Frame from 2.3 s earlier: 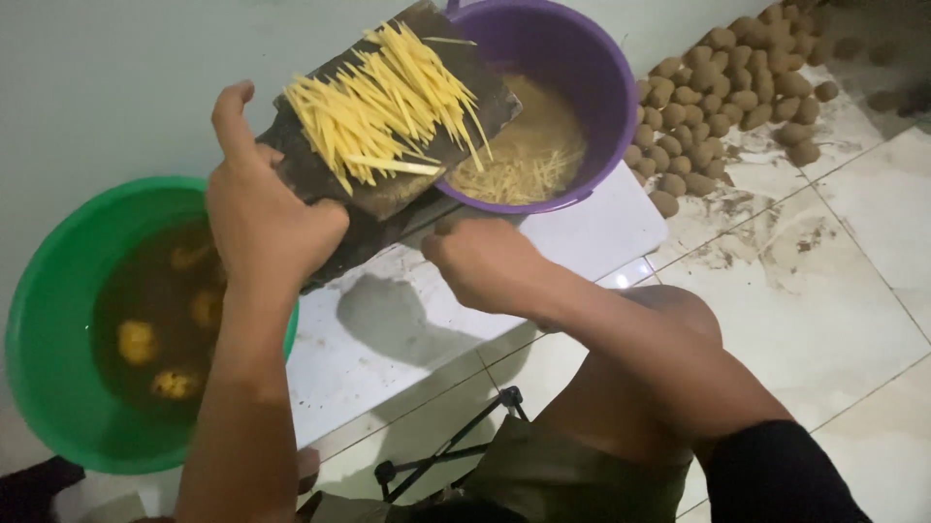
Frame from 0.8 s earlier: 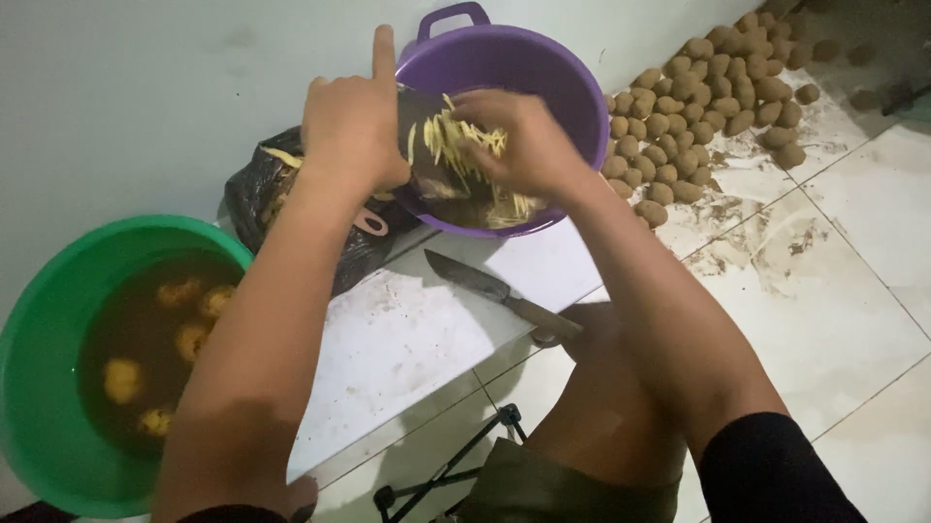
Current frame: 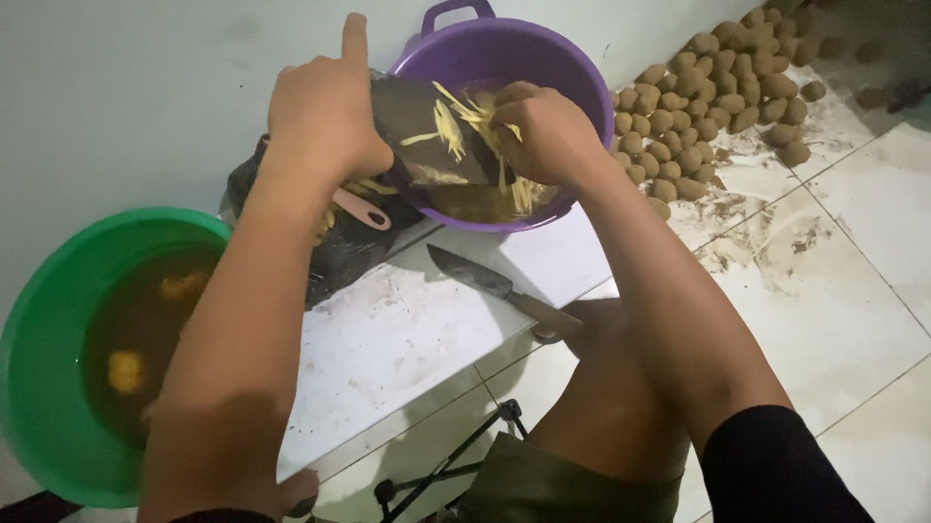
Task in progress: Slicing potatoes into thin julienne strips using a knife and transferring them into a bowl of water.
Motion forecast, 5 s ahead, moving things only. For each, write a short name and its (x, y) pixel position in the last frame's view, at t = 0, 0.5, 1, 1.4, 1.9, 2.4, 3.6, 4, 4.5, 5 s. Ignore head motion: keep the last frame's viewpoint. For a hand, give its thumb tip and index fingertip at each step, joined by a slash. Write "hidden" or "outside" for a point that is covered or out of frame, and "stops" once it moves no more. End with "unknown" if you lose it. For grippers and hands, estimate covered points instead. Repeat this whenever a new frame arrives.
dark cutting board: (425, 134) (422, 135) (418, 144) (419, 144) (405, 122) (387, 115) (401, 92) (346, 245) (383, 367) (402, 341)
bunch of julienned potato strips: (483, 138) (486, 144) (508, 148) (519, 171) (500, 161) (500, 161) (500, 161) (486, 150) (467, 156) (470, 144)
left hand: (349, 144)/(344, 14) (354, 149)/(353, 12) (338, 160)/(337, 21) (338, 164)/(346, 19) (328, 149)/(318, 4) (311, 149)/(281, 3) (339, 137)/(289, 18) (280, 338)/(165, 215) (320, 443)/(276, 361) (338, 410)/(308, 327)
right hand: (507, 134)/(496, 127) (465, 140)/(453, 128) (515, 124)/(508, 103) (483, 126)/(483, 98) (500, 101)/(508, 85) (527, 109)/(528, 103) (470, 139)/(460, 141) (525, 160)/(508, 118) (513, 189)/(493, 157) (516, 143)/(501, 114)

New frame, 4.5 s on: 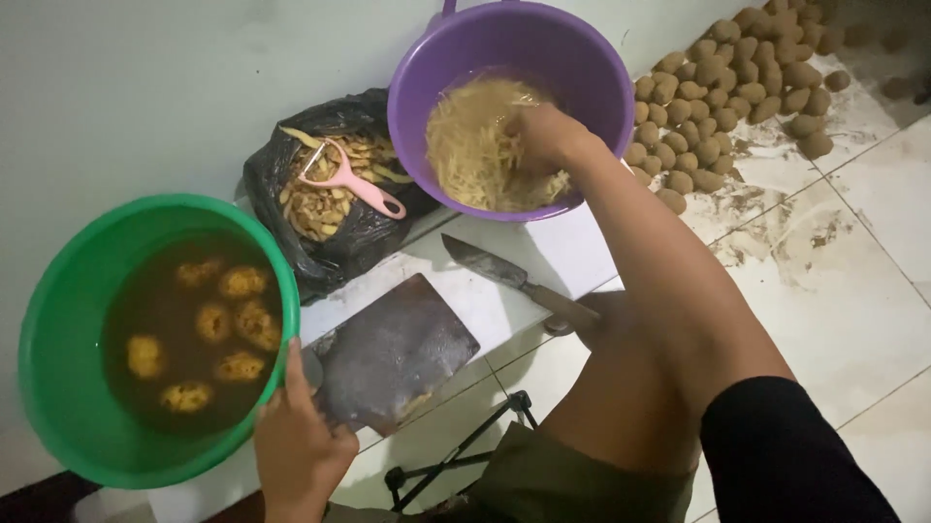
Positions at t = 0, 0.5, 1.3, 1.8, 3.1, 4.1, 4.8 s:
dark cutting board: (393, 353) (412, 328) (423, 326) (425, 319) stops
bunch of julienned potato strips: (487, 145) (492, 134) (502, 157) (499, 178) (496, 177) (504, 167) (502, 161)
purple plastic basin: (509, 112) (509, 112) (511, 141) (509, 158) stops
left hand: (330, 425)/(290, 343) (348, 393)/(321, 311) (412, 329)/(400, 288) (476, 202)/(480, 160) (470, 219)/(485, 143) (460, 181)/(493, 120) (468, 171)/(485, 125)
right hand: (532, 181)/(512, 147) (540, 135)/(525, 104) (501, 257)/(505, 268) (509, 172)/(508, 163) (534, 210)/(495, 139) (533, 179)/(515, 117) (545, 164)/(510, 138)

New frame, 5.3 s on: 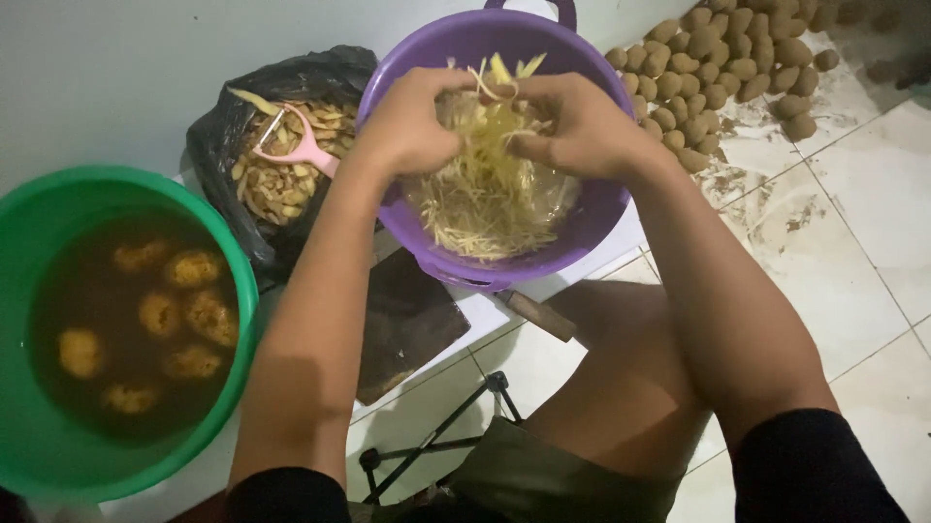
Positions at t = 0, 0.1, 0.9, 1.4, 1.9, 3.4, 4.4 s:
left hand: (438, 146)/(474, 84) (436, 155)/(475, 97) (463, 114)/(451, 128) (451, 154)/(471, 100) (456, 208)/(465, 128) (467, 191)/(467, 141) (455, 170)/(506, 97)
right hand: (524, 152)/(491, 93) (514, 169)/(491, 112) (523, 144)/(531, 143) (524, 170)/(502, 95) (518, 215)/(496, 140) (520, 202)/(501, 155) (565, 192)/(518, 114)

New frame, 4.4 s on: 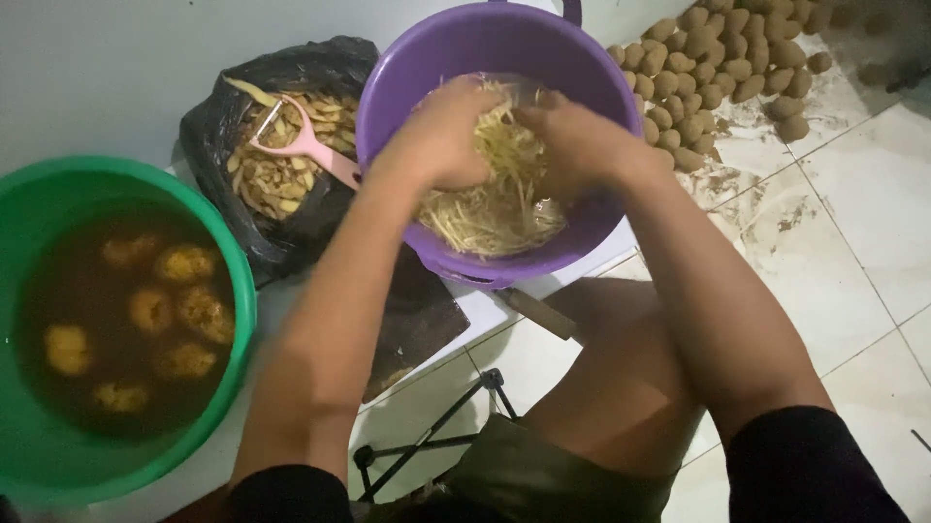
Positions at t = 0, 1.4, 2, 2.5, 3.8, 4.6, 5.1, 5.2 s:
bunch of julienned potato strips: (499, 163) (492, 155) (487, 163) (500, 114) (505, 175) (495, 188) stops
left hand: (453, 168)/(505, 95) (437, 146)/(476, 65) (466, 205)/(463, 138) (483, 163)/(481, 81) (475, 219)/(477, 161) (463, 157)/(472, 123) (456, 166)/(462, 143) (454, 144)/(467, 135)
right hand: (564, 191)/(516, 112) (532, 163)/(504, 89) (514, 214)/(496, 137) (527, 164)/(517, 90) (527, 193)/(521, 159) (526, 162)/(523, 164) (513, 184)/(501, 177) (522, 140)/(527, 142)

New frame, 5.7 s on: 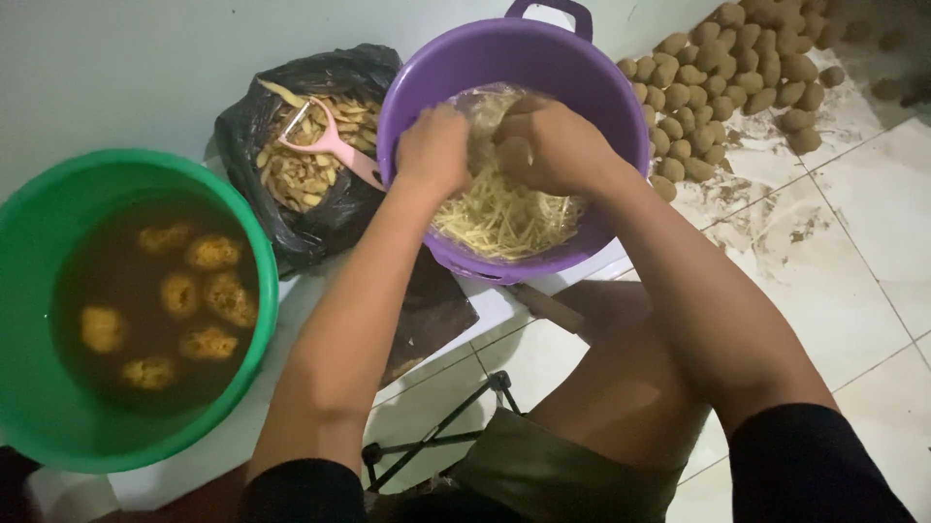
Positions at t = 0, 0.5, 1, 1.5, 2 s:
bunch of julienned potato strips: (500, 192) (500, 172) (500, 183) (502, 186) (509, 186)
left hand: (452, 183)/(452, 150) (451, 184)/(465, 168) (457, 115)/(476, 107) (466, 150)/(473, 146) (473, 186)/(480, 83)
right hand: (513, 156)/(501, 146) (506, 185)/(488, 179) (533, 146)/(521, 127) (543, 142)/(538, 144) (532, 174)/(508, 92)

